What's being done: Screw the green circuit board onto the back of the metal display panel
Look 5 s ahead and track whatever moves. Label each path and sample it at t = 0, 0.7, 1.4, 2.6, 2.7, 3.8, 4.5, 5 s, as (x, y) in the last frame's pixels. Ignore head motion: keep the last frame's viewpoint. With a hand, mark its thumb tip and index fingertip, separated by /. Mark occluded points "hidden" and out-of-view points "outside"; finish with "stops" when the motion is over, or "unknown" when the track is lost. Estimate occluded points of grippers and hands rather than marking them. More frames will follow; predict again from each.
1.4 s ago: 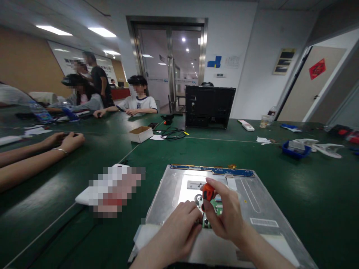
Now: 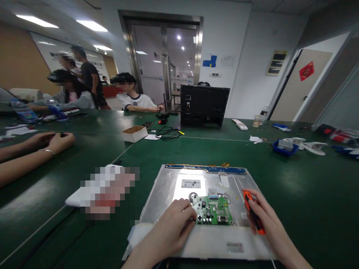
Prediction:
orange and black screwdriver: (214, 186) (208, 189) (203, 194) stops

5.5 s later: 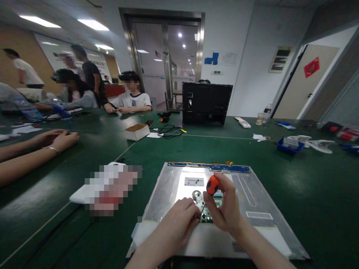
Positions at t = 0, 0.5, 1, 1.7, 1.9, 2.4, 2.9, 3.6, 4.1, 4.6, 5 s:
right hand: (208, 195)/(215, 175) (208, 198)/(215, 176) (207, 198)/(214, 177) (206, 199)/(211, 177) (206, 199)/(212, 178) (205, 197)/(209, 176) (203, 198)/(208, 176) (206, 200)/(205, 176) (206, 198)/(205, 176) (208, 198)/(207, 173) (203, 197)/(208, 179)

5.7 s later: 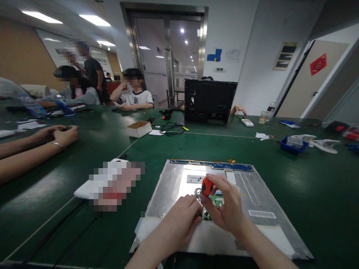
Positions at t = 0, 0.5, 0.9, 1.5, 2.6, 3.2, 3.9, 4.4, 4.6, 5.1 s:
orange and black screwdriver: (206, 191) (207, 190) (209, 190) (209, 192) (206, 190) (207, 190) (223, 182) (258, 200) (257, 202) (243, 195)
metal display panel with green circuit board: (215, 206) (215, 206) (215, 206) (215, 206) (215, 206) (215, 206) (215, 206) (215, 206) (214, 206) (206, 199)
left hand: (199, 218)/(204, 215) (200, 217)/(205, 214) (199, 218)/(205, 215) (198, 218)/(204, 215) (198, 218)/(205, 216) (199, 218)/(204, 217) (198, 223)/(204, 217) (196, 227)/(190, 190) (195, 228)/(188, 189) (186, 216)/(182, 185)
right hand: (206, 195)/(206, 178) (208, 195)/(208, 177) (208, 193)/(210, 176) (204, 196)/(208, 179) (210, 195)/(208, 173) (209, 196)/(208, 175) (223, 185)/(231, 165) (254, 186)/(252, 180) (252, 188)/(250, 182) (240, 182)/(238, 176)

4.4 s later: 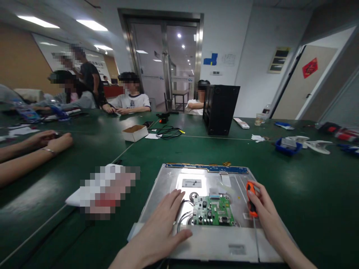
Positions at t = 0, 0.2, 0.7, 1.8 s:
orange and black screwdriver: (252, 203) (251, 204) (238, 198) (212, 168)
metal display panel with green circuit board: (210, 211) (209, 210) (201, 204) (197, 202)
left hand: (190, 232)/(185, 194) (189, 234)/(184, 193) (181, 221)/(177, 190) (184, 185)/(185, 188)
right hand: (248, 189)/(246, 182) (246, 191)/(245, 185) (235, 185)/(233, 179) (210, 155)/(211, 152)

